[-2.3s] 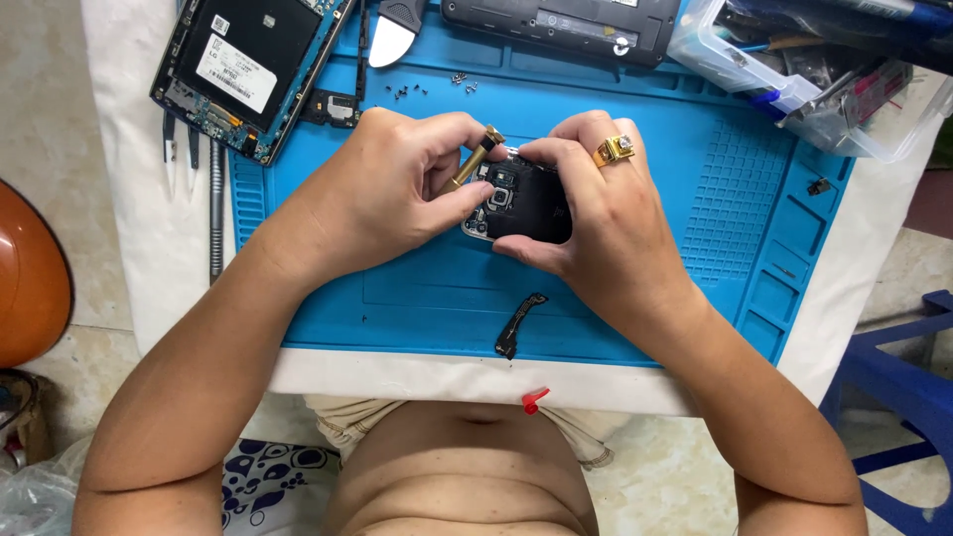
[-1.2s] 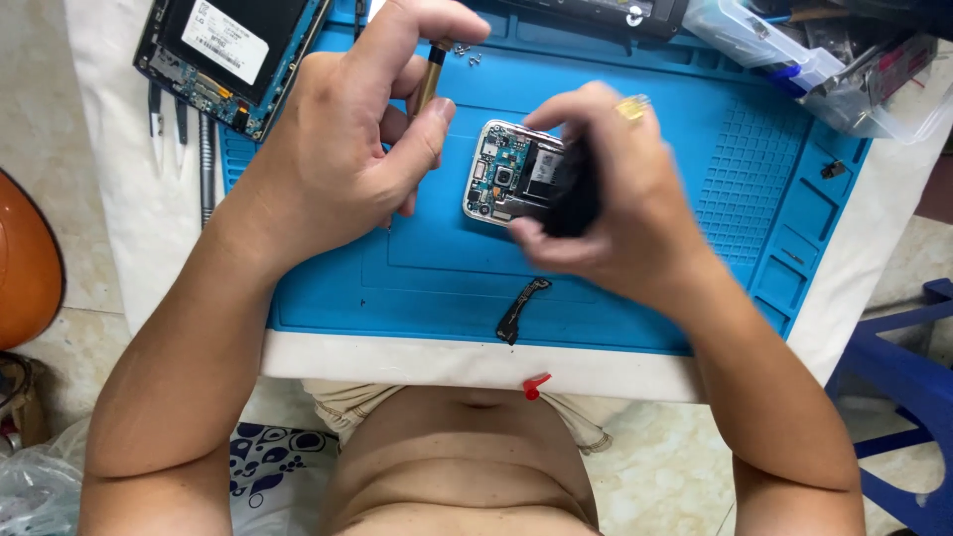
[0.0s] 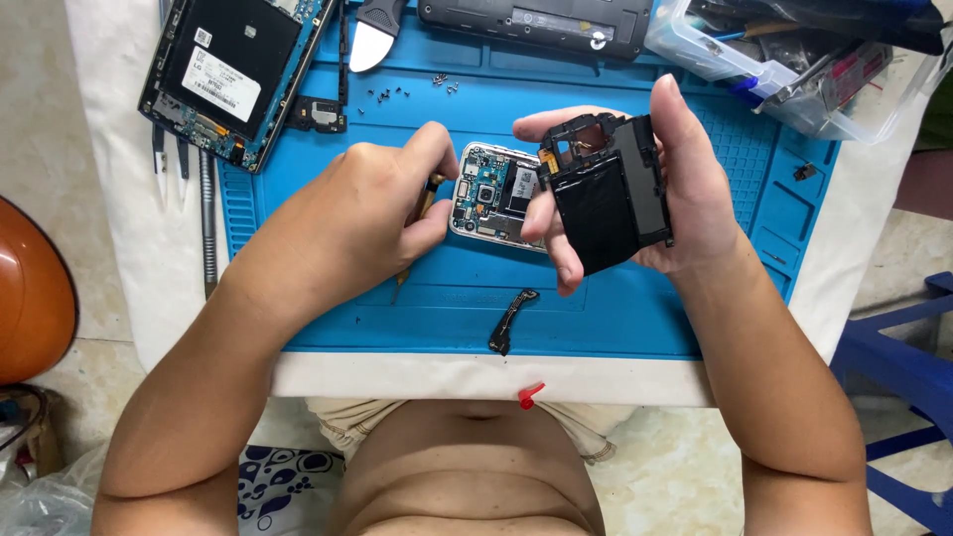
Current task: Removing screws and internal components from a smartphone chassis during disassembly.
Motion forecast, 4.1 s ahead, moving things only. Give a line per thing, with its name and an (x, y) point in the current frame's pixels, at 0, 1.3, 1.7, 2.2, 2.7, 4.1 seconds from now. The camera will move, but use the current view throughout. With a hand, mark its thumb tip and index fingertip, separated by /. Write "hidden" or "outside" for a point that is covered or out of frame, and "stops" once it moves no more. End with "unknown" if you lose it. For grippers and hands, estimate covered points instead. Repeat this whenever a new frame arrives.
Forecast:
gold precision screwdriver: (420, 220) (412, 238) stops
silver-framed opened smartphone: (533, 203) (533, 203) (533, 203) (537, 211) (541, 211) (500, 138)
black inner cover plate with camera cutout: (608, 191) (517, 136) (454, 90) (459, 120) (482, 131) (496, 123)
left hand: (445, 207)/(441, 180) (420, 104)/(451, 121) (324, 84)/(342, 45) (412, 103)/outside (460, 172)/(441, 59) (457, 106)/(452, 61)
right hand: (661, 87)/(514, 131) (625, 122)/(561, 98) (536, 163)/(527, 161) (528, 214)/(559, 150) (549, 275)/(565, 152) (538, 194)/(504, 116)

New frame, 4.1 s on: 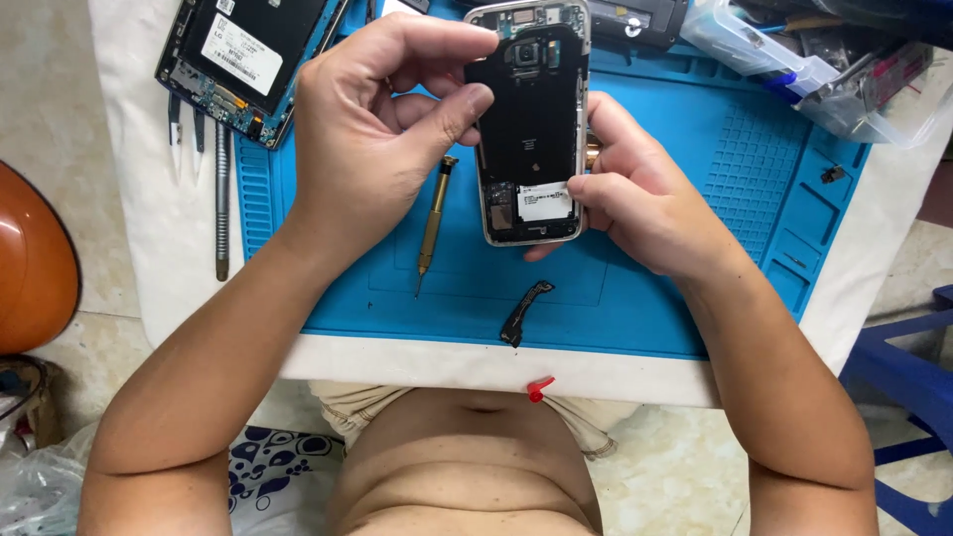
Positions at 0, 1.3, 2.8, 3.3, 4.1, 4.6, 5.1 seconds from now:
silver-framed opened smartphone: (530, 127) (554, 159) (564, 193) (567, 204) (572, 183) (587, 198) (614, 143)
black inner cover plate with camera cutout: (529, 110) (550, 154) (559, 188) (563, 195) (566, 174) (582, 189) (610, 135)
left hand: (490, 91)/(488, 43) (523, 140)/(530, 82) (526, 170)/(555, 131) (537, 193)/(561, 119) (540, 200)/(567, 110) (537, 215)/(561, 152) (515, 163)/(489, 169)
right hand: (565, 186)/(532, 105) (588, 144)/(549, 120) (604, 137)/(564, 160) (599, 126)/(558, 153) (597, 139)/(558, 133) (597, 157)/(552, 147) (624, 137)/(602, 101)

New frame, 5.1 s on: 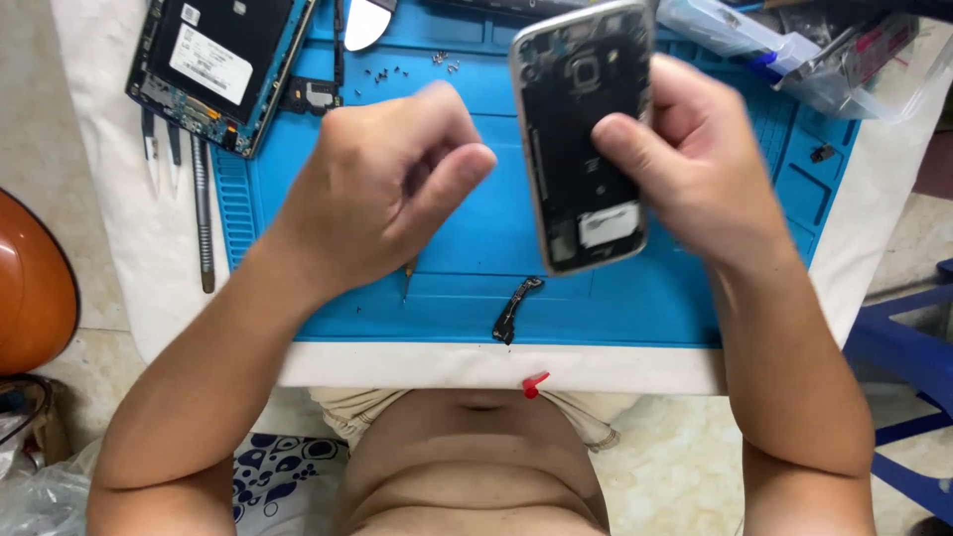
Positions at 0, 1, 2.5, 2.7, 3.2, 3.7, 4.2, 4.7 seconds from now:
silver-framed opened smartphone: (585, 137) (571, 183) (566, 230) (566, 230) (563, 229) (559, 222) (560, 219) (564, 231)
black inner cover plate with camera cutout: (587, 128) (564, 179) (556, 227) (556, 227) (553, 228) (551, 221) (557, 222) (561, 234)
small curved black plastic bracket: (514, 307) hidden (488, 211) (488, 212) (486, 209) (487, 196) (524, 173) (533, 171)
left hand: (484, 163)/(464, 169) (514, 328)/(514, 283) (495, 254)/(521, 159) (496, 252)/(521, 154) (487, 257)/(517, 157) (498, 239)/(532, 158) (510, 200)/(521, 175) (515, 191)/(510, 187)
right hand: (599, 130)/(578, 93) (566, 168)/(555, 133) (536, 177)/(535, 189) (535, 177)/(535, 192) (534, 181)/(533, 189) (538, 174)/(533, 179) (572, 159)/(588, 184) (568, 159)/(597, 187)

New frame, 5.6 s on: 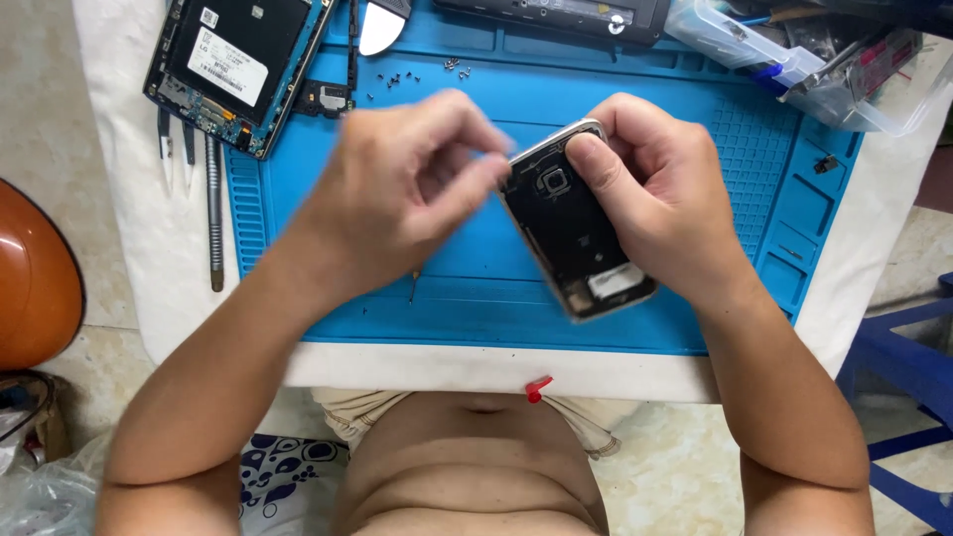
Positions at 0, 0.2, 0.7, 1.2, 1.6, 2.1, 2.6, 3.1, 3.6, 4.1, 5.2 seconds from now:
gold precision screwdriver: (415, 272) (415, 272) (434, 217) (418, 133) (433, 91) (440, 63) (444, 75) (469, 96) (482, 106) hidden hidden
silver-framed opened smartphone: (578, 223) (581, 225) (592, 262) (575, 254) (571, 252) (546, 236) (546, 184) (535, 187) stops
black inner cover plate with camera cutout: (573, 217) (577, 221) (603, 266) (576, 259) (564, 258) (533, 233) (538, 182) (516, 195) stops
small curved black plastic bracket: (541, 161) (529, 177) (536, 219) (514, 226) (500, 232) (484, 220) (474, 180) (459, 186) stops
left hand: (502, 168)/(494, 168) (459, 169)/(394, 186) (437, 184)/(412, 207) (400, 63)/(438, 108) (426, 83)/(442, 46) (460, 110)/outside (470, 123)/outside (487, 135)/(458, 44) (491, 133)/(479, 56) (512, 134)/(546, 82) (510, 109)/(556, 74)
right hand: (571, 140)/(590, 174) (558, 155)/(568, 178) (541, 161)/(556, 204) (520, 174)/(519, 167) (503, 184)/(509, 181) (511, 295)/(502, 170) (501, 240)/(520, 146) (530, 231)/(514, 161) stops

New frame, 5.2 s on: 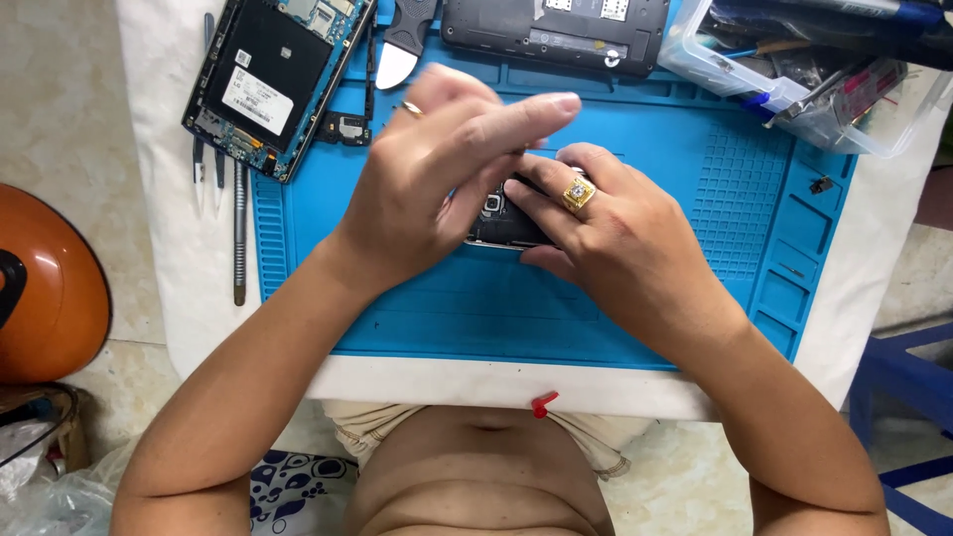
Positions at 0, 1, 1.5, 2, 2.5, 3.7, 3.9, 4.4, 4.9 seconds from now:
gold precision screwdriver: hidden (512, 154) (513, 150) (514, 146) hidden (420, 63) (425, 69) (466, 107) (466, 109)
left hand: (515, 138)/(556, 107) (536, 169)/(549, 103) (512, 149)/(566, 123) (532, 150)/(547, 99) (525, 157)/(571, 129) (440, 79)/outside (441, 84)/outside (485, 130)/(441, 37) (484, 127)/(440, 36)
right hand: (534, 254)/(518, 182) (533, 256)/(518, 181) (532, 258)/(516, 180) (534, 259)/(516, 178) (532, 259)/(511, 176) (509, 217)/(529, 157) (531, 181)/(538, 130) (530, 164)/(543, 159) (537, 158)/(548, 166)

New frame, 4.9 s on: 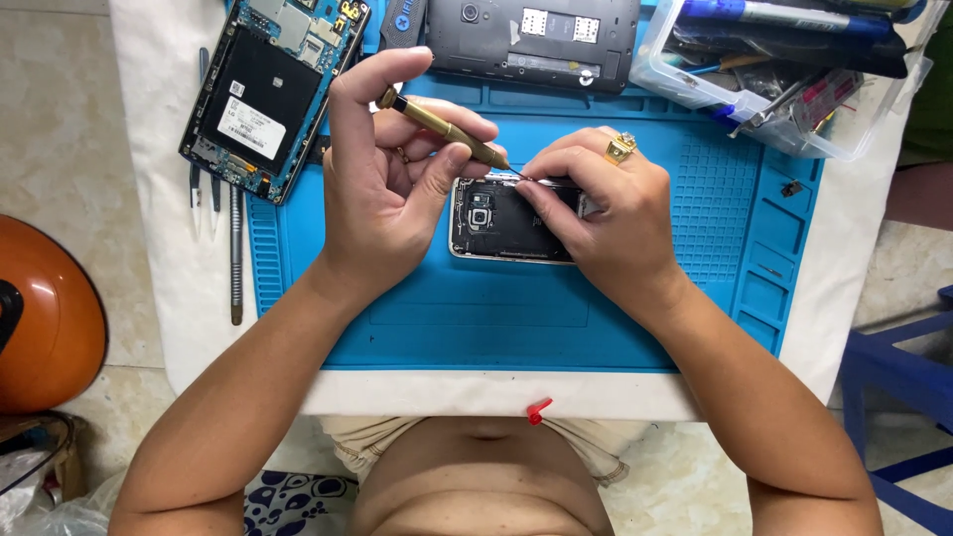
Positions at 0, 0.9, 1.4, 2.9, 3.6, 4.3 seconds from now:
gold precision screwdriver: (451, 132) (422, 129) (428, 135) (463, 162) hidden hidden
left hand: (469, 147)/(425, 68) (437, 138)/(395, 58) (441, 143)/(415, 63) (462, 150)/(494, 119) (470, 168)/(511, 121) (477, 168)/(510, 113)
right hand: (521, 174)/(532, 181) (520, 180)/(520, 183) (511, 187)/(511, 190) stops

